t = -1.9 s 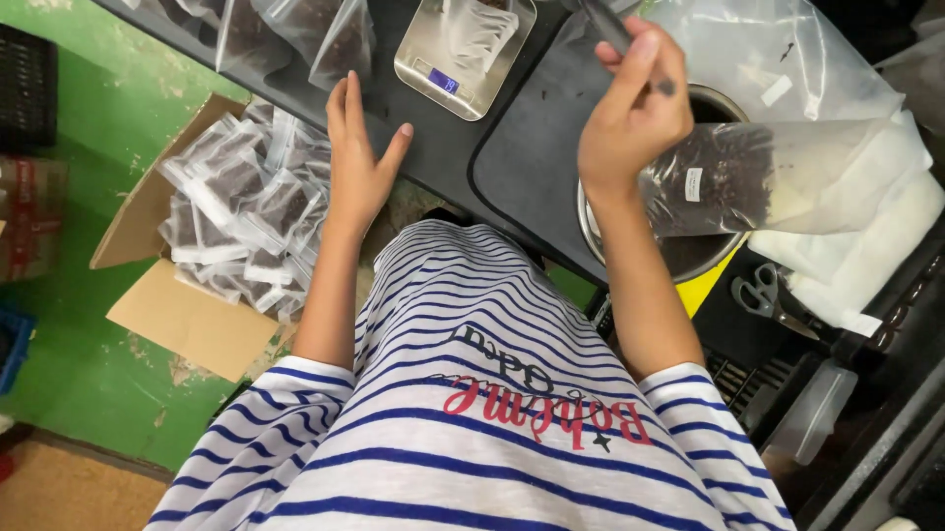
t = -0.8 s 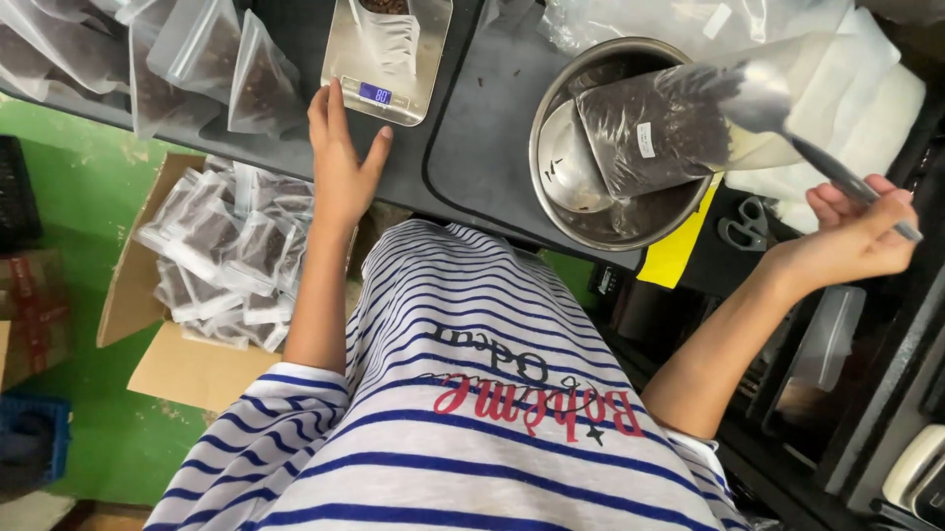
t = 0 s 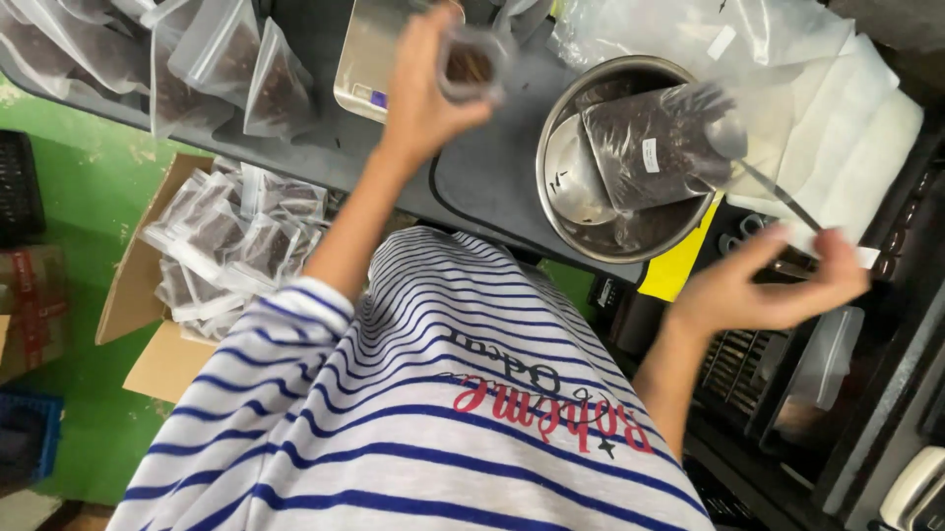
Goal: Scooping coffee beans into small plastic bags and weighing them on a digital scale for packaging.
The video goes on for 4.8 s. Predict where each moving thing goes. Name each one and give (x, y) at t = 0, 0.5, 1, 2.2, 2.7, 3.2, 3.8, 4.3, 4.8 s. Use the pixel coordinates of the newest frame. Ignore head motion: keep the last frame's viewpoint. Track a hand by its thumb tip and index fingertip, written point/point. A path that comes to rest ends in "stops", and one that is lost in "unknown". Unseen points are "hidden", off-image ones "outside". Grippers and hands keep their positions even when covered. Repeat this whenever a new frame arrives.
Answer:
small frosted zip pouch with beans: (470, 66) (511, 170) (503, 184) outside hidden hidden hidden hidden hidden
small frosted zip pouch: hidden hidden hidden hidden hidden hidden (686, 170) (480, 178) (453, 188)
left hand: (495, 101)/(457, 17) (507, 192)/(512, 142) (509, 179)/(496, 185) outside (397, 10)/outside (463, 97)/(460, 73) (598, 164)/(607, 157) (552, 234)/(538, 231) (531, 219)/(509, 229)
right hand: (789, 224)/(820, 228) (509, 192)/(535, 148) (515, 183)/(525, 186) (625, 233)/(621, 225) (825, 210)/(831, 207) (869, 180)/(870, 176) (795, 155)/(825, 120) (502, 252)/(526, 226) (527, 222)/(535, 243)

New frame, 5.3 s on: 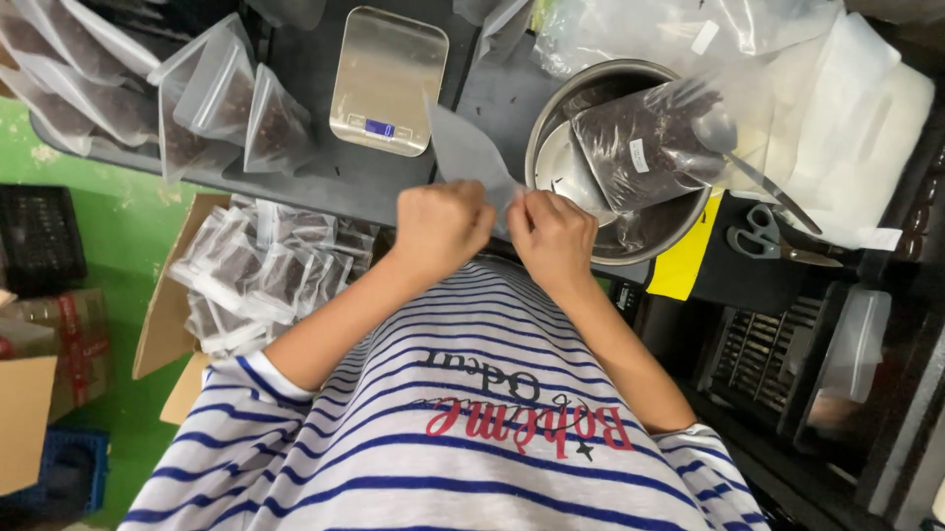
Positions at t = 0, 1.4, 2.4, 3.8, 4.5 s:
metal spoon: (756, 177) (756, 177) (756, 177) (751, 173) (764, 118)
small frosted zip pouch: (472, 162) (559, 161) (563, 166) (608, 212) (617, 220)
left hand: (481, 201)/(467, 218) (497, 126)/(484, 108) (507, 131)/(491, 110) (588, 255)/(624, 167) (597, 171)/(607, 172)
right hand: (524, 193)/(530, 225) (571, 217)/(607, 179) (567, 224)/(603, 190) (776, 200)/(764, 196) (830, 140)/(824, 150)

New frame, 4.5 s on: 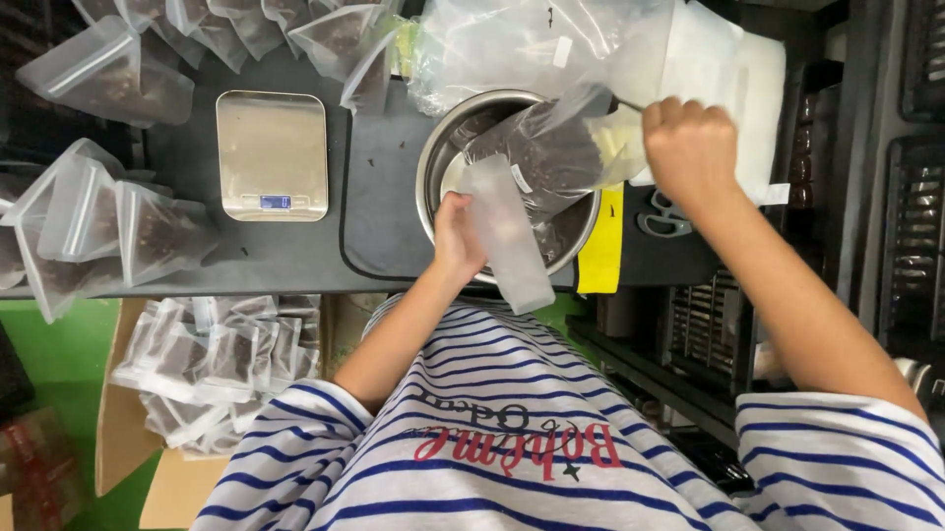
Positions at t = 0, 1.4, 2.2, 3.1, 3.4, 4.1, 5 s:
metal spoon: (628, 105) (704, 114) (708, 92) (636, 145) (661, 132) (734, 109) (632, 150)
small frosted zip pouch: (506, 233) (523, 124) (513, 160) (528, 180) (530, 145) (547, 138) (530, 179)
left hand: (473, 193)/(486, 190) (544, 165)/(531, 62) (522, 196)/(498, 120) (541, 204)/(512, 138) (531, 187)/(518, 101) (549, 193)/(530, 89) (543, 201)/(511, 139)
right hand: (668, 122)/(666, 131) (750, 104)/(763, 108) (765, 110)/(771, 138) (662, 137)/(671, 145) (702, 127)/(712, 135) (772, 117)/(801, 182) (660, 145)/(668, 149)

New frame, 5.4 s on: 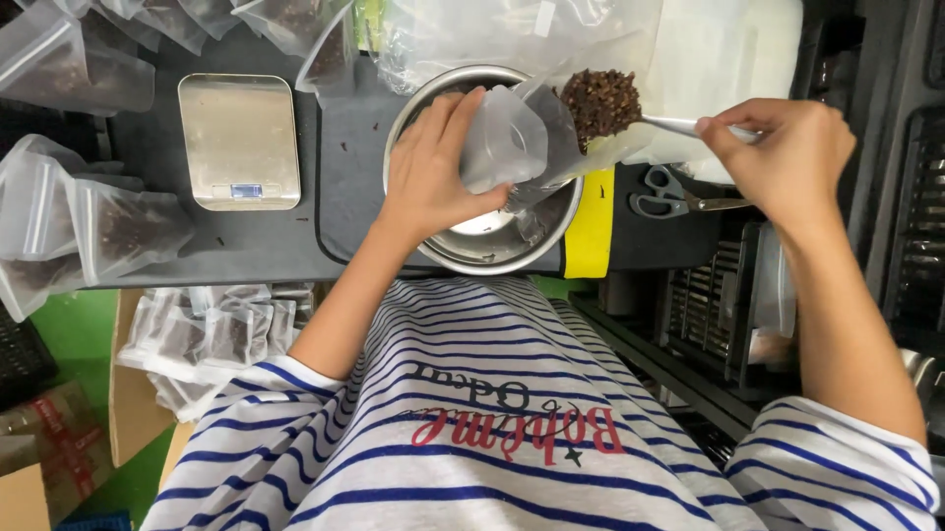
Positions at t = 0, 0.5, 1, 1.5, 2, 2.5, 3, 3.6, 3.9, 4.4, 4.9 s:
metal spoon: (667, 122) (624, 130) (609, 114) (652, 130) (658, 140) (672, 125) (574, 148) (606, 134) stops
small frosted zip pouch: (502, 140) (523, 138) (497, 174) (501, 161) (531, 136) (411, 151) (389, 223) (180, 133) (156, 126) stops
left hand: (505, 185)/(482, 93) (532, 176)/(492, 67) (509, 199)/(481, 132) (510, 202)/(487, 119) (538, 175)/(499, 82) (444, 178)/(380, 93) (444, 248)/(412, 160) (236, 150)/(132, 101) (240, 133)/(89, 94) (139, 204)/(7, 181) (197, 163)/(56, 126)
right hand: (704, 118)/(716, 125) (673, 134)/(701, 157) (657, 138)/(641, 148) (678, 127)/(691, 133) (713, 150)/(720, 169) (700, 143)/(708, 144) (518, 192)/(528, 192) (610, 329)/(658, 330) (630, 362)/(637, 369) (620, 343)/(627, 361) (611, 303)/(644, 311)

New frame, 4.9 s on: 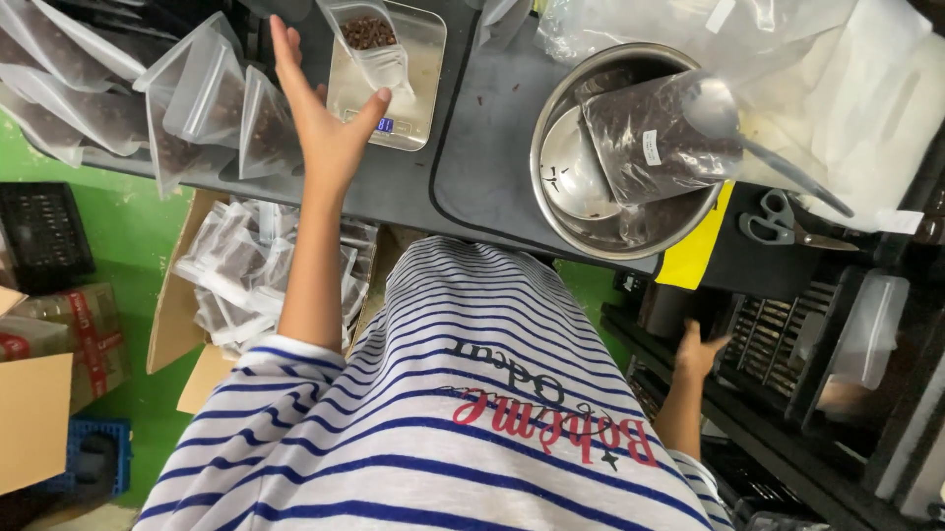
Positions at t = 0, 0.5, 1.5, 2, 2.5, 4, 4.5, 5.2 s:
small frosted zip pouch: (371, 44) (474, 118) (506, 208) (426, 216) (357, 337) hidden hidden hidden
left hand: (384, 91)/(278, 22) (499, 149)/(455, 80) (513, 200)/(508, 205) (428, 253)/(420, 212) (340, 337)/(349, 342) (460, 148)/(463, 143) (706, 54)/(709, 41) (618, 170)/(626, 161)
right hand: (689, 323)/(719, 337) (569, 228)/(632, 183) (516, 205)/(523, 211) (474, 205)/(481, 210) (443, 227)/(437, 221) (574, 208)/(567, 207) (851, 195)/(854, 187) (815, 102)/(843, 85)

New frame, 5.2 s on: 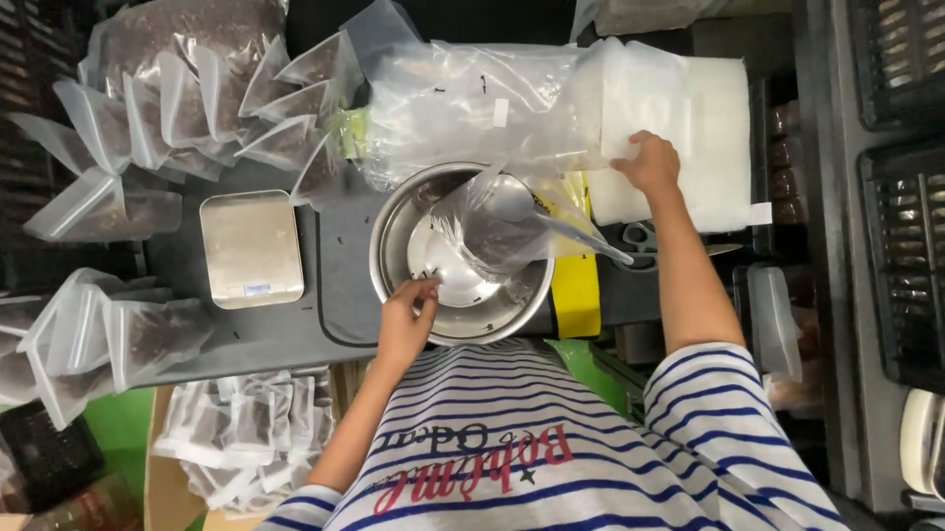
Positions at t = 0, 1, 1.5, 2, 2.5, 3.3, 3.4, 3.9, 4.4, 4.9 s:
small frosted zip pouch: hidden (640, 83) (339, 252) (225, 335) (231, 392) (293, 369) (301, 374) (307, 327) (299, 293) (348, 306)
clear empty plastic bag: hidden (634, 58) (368, 220) (447, 113) (423, 39) (356, 171) (356, 171) hidden hidden hidden
left hand: (433, 294)/(441, 282) (375, 310)/(385, 299) (277, 295)/(289, 289) (202, 380)/(222, 378) (210, 425)/(230, 415) (316, 382)/(316, 383) (325, 383)/(323, 386) (357, 348)/(342, 363) (359, 345)/(352, 365) (293, 306)/(273, 283)
right hand: (615, 163)/(632, 143) (675, 105)/(669, 78) (444, 262)/(442, 247) (390, 97)/(391, 82) (491, 3)/outside (313, 426)/(326, 385) (321, 417)/(331, 386) (378, 342)/(389, 354) (380, 344)/(374, 352) (372, 351)/(387, 305)

